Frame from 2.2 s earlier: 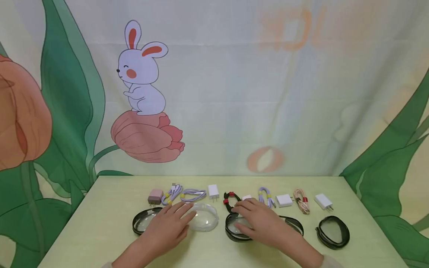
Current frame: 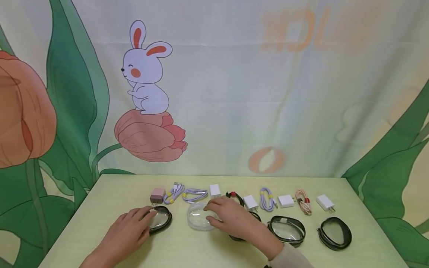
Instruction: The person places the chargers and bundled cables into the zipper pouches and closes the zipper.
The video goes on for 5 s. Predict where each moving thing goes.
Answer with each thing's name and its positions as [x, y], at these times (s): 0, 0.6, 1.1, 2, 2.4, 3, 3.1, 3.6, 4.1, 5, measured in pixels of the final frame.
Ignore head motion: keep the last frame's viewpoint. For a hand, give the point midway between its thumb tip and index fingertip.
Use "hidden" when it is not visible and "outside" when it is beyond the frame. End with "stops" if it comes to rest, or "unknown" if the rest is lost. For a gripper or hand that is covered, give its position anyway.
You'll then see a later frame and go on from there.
right hand: [202, 205] [194, 204] [185, 202] [174, 187] [175, 181] [176, 184] stops

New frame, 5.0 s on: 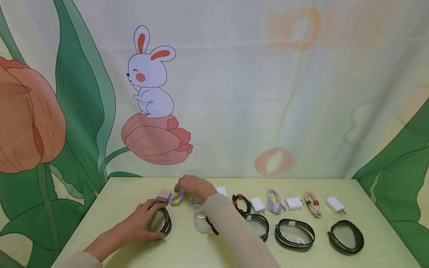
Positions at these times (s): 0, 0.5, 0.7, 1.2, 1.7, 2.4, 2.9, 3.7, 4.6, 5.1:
purple cable bundle with yellow ties: [177, 197] [181, 194] [181, 194] [183, 196] [177, 202] [175, 213] [173, 214] [173, 219] [168, 223] [165, 226]
right hand: [180, 188] [184, 185] [184, 186] [185, 189] [180, 195] [175, 206] [173, 206] [170, 203] [171, 214] [171, 197]

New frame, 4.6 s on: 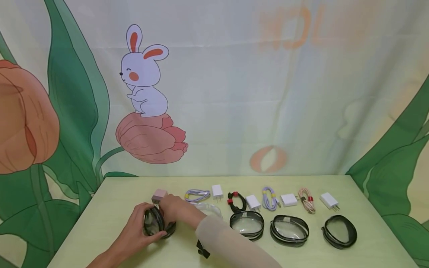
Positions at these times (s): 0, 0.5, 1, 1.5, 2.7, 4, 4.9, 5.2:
pink charger: [159, 196] [159, 196] [159, 196] [159, 197] [161, 200] [163, 200] [167, 199] [168, 199]
right hand: [166, 214] [166, 196] [168, 190] [164, 191] [163, 192] [161, 194] [166, 192] [167, 193]

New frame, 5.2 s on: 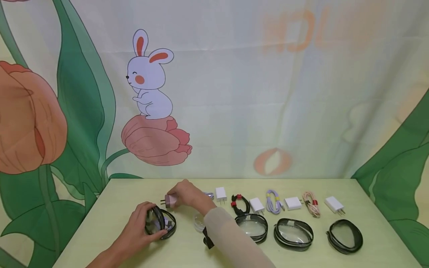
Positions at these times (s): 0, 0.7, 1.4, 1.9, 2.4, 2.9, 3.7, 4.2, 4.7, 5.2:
black-trimmed clear zipper pouch: [160, 223] [160, 222] [160, 222] [160, 222] [163, 222] [162, 221] [165, 220] [166, 217] [165, 216] [163, 213]
pink charger: [172, 200] [167, 209] [164, 214] [159, 220] [160, 222] [160, 222] hidden hidden hidden hidden
right hand: [170, 195] [166, 201] [163, 207] [167, 210] [174, 198] [181, 196] [179, 200] [180, 211] [178, 210] [176, 206]

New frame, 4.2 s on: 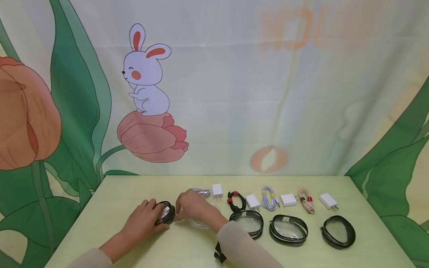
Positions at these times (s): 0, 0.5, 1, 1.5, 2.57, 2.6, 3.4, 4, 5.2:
black-trimmed clear zipper pouch: [162, 214] [161, 213] [160, 210] [159, 214] [155, 212] [155, 212] [155, 217] [155, 213] [153, 214]

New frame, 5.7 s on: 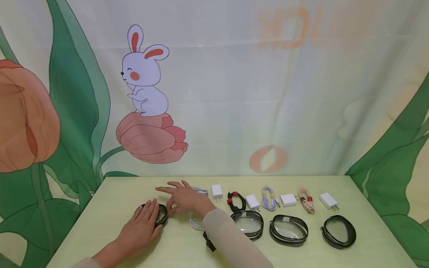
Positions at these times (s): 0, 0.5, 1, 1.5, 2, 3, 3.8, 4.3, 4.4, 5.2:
black-trimmed clear zipper pouch: [152, 217] [152, 218] [155, 208] [157, 213] [153, 212] [149, 212] stops
pink charger: hidden hidden [158, 203] [159, 211] [157, 211] [153, 211] stops
white-trimmed clear zipper pouch: [198, 220] [198, 220] [198, 220] [198, 220] [198, 220] [209, 218] [203, 220] [201, 225] [200, 225] [198, 222]
left hand: [162, 206] [164, 209] [158, 203] [155, 206] [158, 206] [201, 206] [202, 215] [205, 210] [206, 211] [199, 208]
right hand: [170, 206] [170, 205] [167, 206] [183, 191] [202, 190] [217, 191] [213, 189] unknown

